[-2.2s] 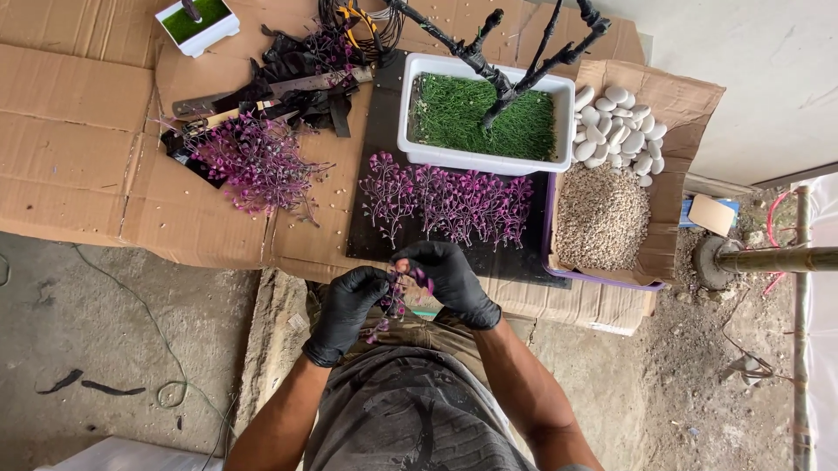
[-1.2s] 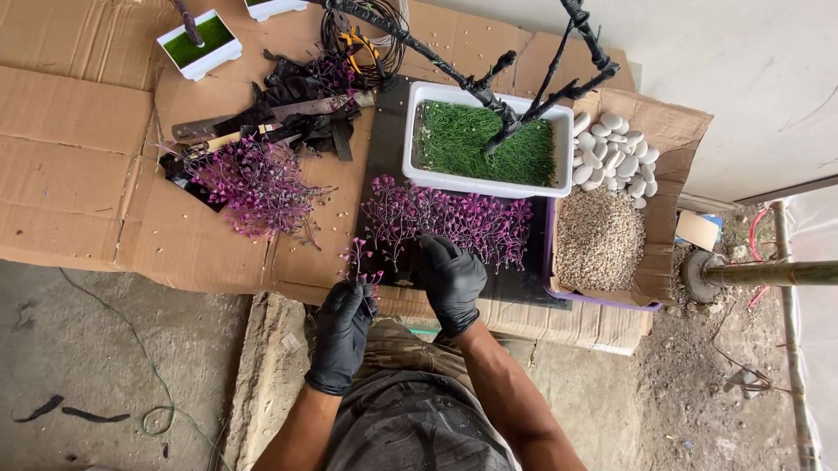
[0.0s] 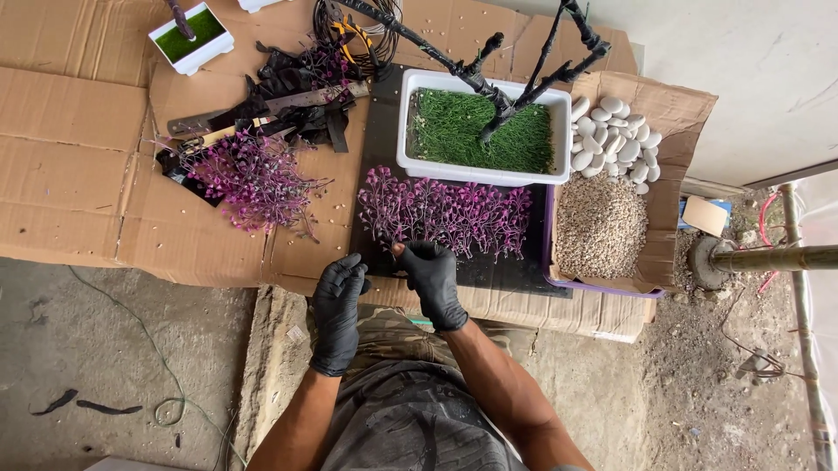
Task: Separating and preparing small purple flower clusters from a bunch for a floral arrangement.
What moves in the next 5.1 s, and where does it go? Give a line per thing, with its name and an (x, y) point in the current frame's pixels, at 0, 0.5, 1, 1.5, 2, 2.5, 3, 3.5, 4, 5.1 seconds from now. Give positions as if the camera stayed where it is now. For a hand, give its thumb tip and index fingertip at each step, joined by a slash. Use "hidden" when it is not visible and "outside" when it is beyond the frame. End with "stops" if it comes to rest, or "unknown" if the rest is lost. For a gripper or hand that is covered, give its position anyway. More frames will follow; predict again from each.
purple flower sprig: hidden hidden hidden (253, 163) (268, 172) (380, 267) (420, 246) (420, 238) (407, 237) (401, 243)
left hand: (361, 268)/(355, 254) (320, 243)/(310, 232) (309, 179)/(312, 175) (243, 145)/(239, 136) (249, 186)/(243, 176) (388, 309)/(386, 307) (399, 296)/(396, 274) (421, 264)/(420, 257) (421, 264)/(412, 253) (429, 256)/(417, 239)
right hand: (391, 244)/(396, 248) (398, 281)/(400, 272) (427, 333)/(424, 327) (439, 321)/(429, 317) (392, 308)/(383, 305) (384, 300)/(383, 288) (417, 276)/(418, 268) (422, 268)/(429, 262) (415, 273)/(425, 258) (435, 264)/(438, 261)

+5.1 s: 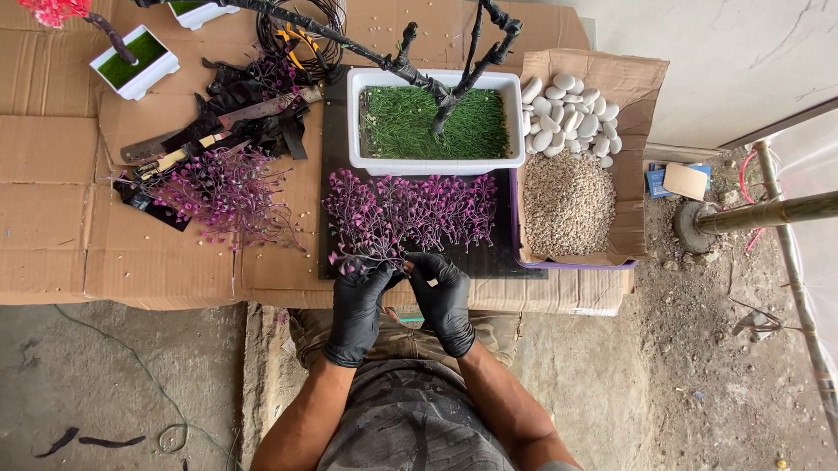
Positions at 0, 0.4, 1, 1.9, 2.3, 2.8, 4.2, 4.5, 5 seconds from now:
purple flower sprig: (367, 245) (370, 243) (360, 242) (426, 224) hidden hidden hidden hidden hidden
magenta flower sprig: hidden hidden hidden hidden hidden hidden (290, 230) (294, 251) (362, 268)
left hand: (397, 254)/(384, 238) (412, 264)/(400, 248) (384, 272)/(378, 259) (393, 279)/(391, 265) (311, 262)/(302, 253) (279, 211)/(273, 192) (236, 233)/(255, 240) (281, 270)/(284, 267) (382, 313)/(363, 302)
right hand: (403, 262)/(406, 258) (412, 263)/(413, 266) (471, 238)/(470, 243) (435, 251)/(433, 260) (425, 255)/(429, 261) (396, 293)/(395, 298) (356, 292)/(356, 288) (326, 288)/(322, 284) (374, 291)/(375, 295)

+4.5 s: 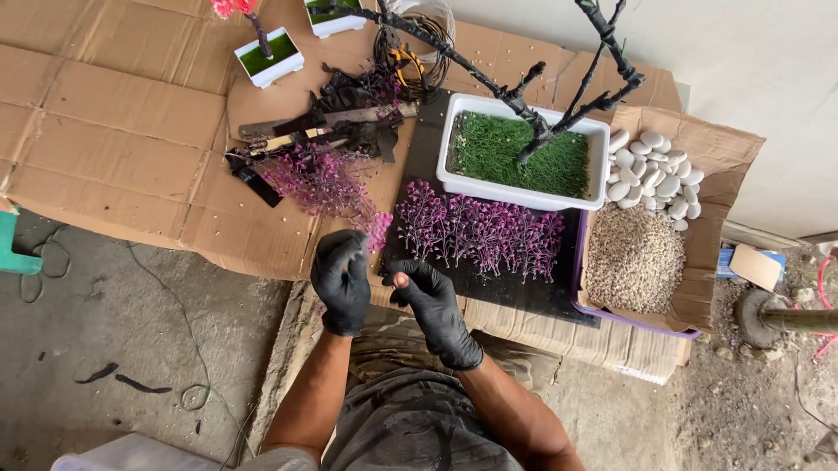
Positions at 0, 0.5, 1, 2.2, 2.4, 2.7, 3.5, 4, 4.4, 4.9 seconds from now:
magenta flower sprig: (377, 232) (424, 266) (461, 264) (439, 258) (424, 248) (427, 269) (450, 261) (475, 277) (544, 245) (543, 238)
small purple flower cluster: hidden hidden hidden (486, 255) (519, 258) (554, 254) (550, 245) hidden hidden hidden
left hand: (363, 246)/(365, 244) (434, 312)/(421, 295) (458, 308)/(455, 297) (454, 294)/(451, 285) (427, 289)/(432, 275) (429, 299)/(440, 290) (477, 290)/(481, 280) (490, 300)/(497, 295) (484, 311)/(495, 305) (396, 274)/(399, 259)
right hand: (394, 273)/(389, 269) (429, 290)/(428, 295) (459, 287)/(455, 291) (481, 296)/(485, 299) (500, 296)/(510, 298) (545, 282)/(556, 282) (470, 307)/(474, 303) (479, 306)/(479, 311) (546, 277)/(546, 280) (546, 260)/(551, 261)

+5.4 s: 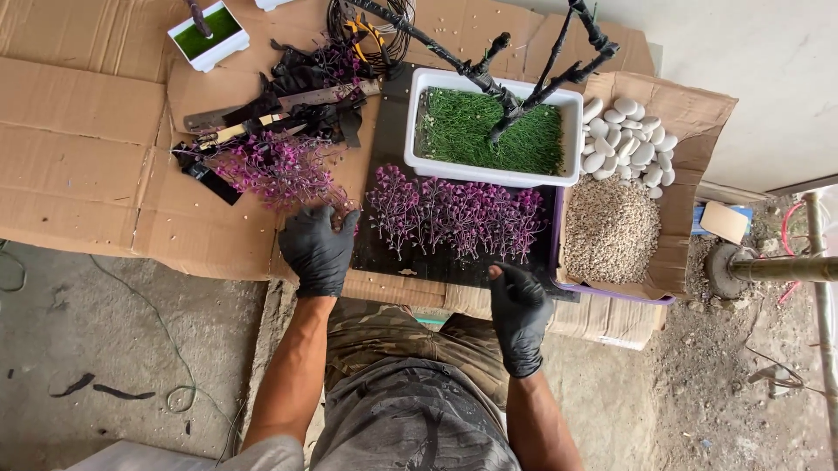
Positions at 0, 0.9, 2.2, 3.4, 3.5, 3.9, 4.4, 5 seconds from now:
purple flower sprig: hidden hidden hidden hidden hidden (297, 109) (388, 254) (434, 312)
left hand: (356, 214)/(332, 213) (320, 228)/(316, 233) (357, 255)/(356, 239) (307, 143)/(291, 134) (303, 142)/(293, 141) (288, 105)/(279, 100) (378, 257)/(379, 252) (419, 310)/(422, 304)
right hand: (487, 269)/(492, 266) (360, 232)/(364, 201) (481, 262)/(489, 257) (499, 300)/(498, 289) (501, 301)/(498, 292) (502, 297)/(498, 288) (438, 304)/(452, 274) (431, 321)/(440, 301)

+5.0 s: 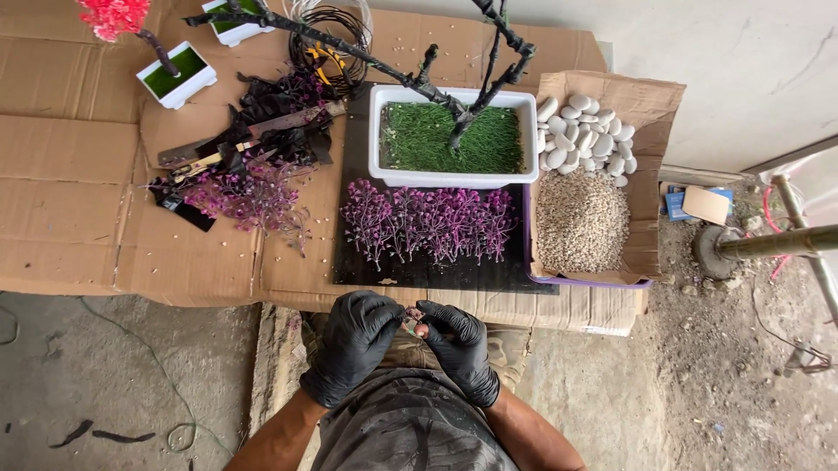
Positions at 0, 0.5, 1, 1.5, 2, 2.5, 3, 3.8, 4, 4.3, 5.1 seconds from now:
purple flower sprig: (412, 318) (426, 333) (437, 266) (438, 237) (413, 251) (399, 252) (398, 234) (377, 235) (389, 230) (408, 215) hidden
left hand: (398, 317)/(400, 311) (417, 330)/(421, 322) (361, 302)/(356, 281) (356, 297)/(359, 290) (431, 286)/(430, 273) (418, 286)/(410, 271) (394, 282)/(388, 277) (389, 276)/(387, 268) (402, 266)/(398, 258) (413, 247)/(411, 239) (281, 173)/(276, 168)
right hand: (410, 327)/(418, 307) (434, 332)/(434, 325) (456, 298)/(462, 290) (451, 258)/(453, 252) (419, 290)/(427, 281) (421, 285)/(423, 289) (439, 269)/(442, 273) (464, 247)/(458, 239) (472, 267)/(468, 258) (470, 283)/(466, 273) (459, 297)/(452, 290)

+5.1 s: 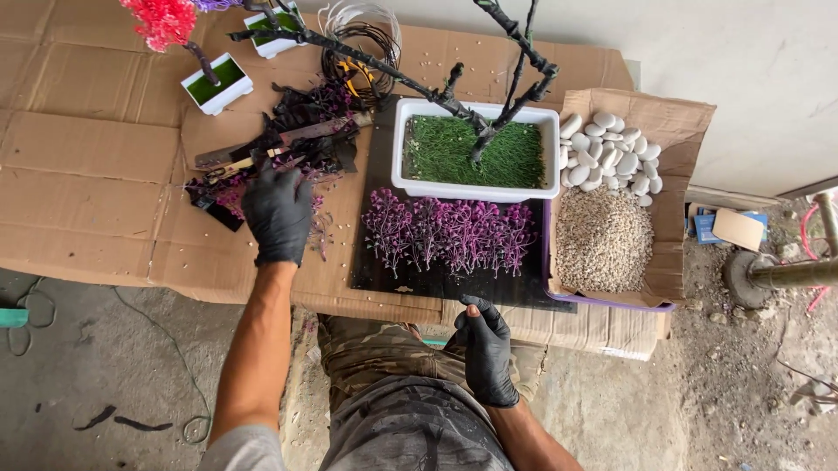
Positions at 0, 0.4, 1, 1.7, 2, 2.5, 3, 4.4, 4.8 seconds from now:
bunch of purple artificial flowers: (238, 199) (238, 199) (280, 202) (301, 215) stops
purple flower sprig: hidden hidden (260, 177) (345, 250) (365, 242) (411, 250) (419, 229) stops
small purple flower cluster: hidden hidden hidden hidden hidden (287, 232) (270, 247) (384, 230) (386, 232)
left hand: (305, 178)/(300, 173) (324, 187)/(318, 181) (231, 171)/(227, 166) (347, 249)/(346, 248) (342, 259)/(345, 255) (293, 245)/(287, 242) (255, 260)/(245, 266) (393, 267)/(386, 256) (323, 248)/(310, 241)
right hand: (471, 308)/(465, 300) (476, 310)/(465, 303) (453, 311)/(444, 305) (365, 260)/(358, 270) (363, 276)/(364, 284) (411, 280)/(414, 285) (410, 259)/(421, 258) (432, 288)/(427, 288) (442, 301)/(435, 298)

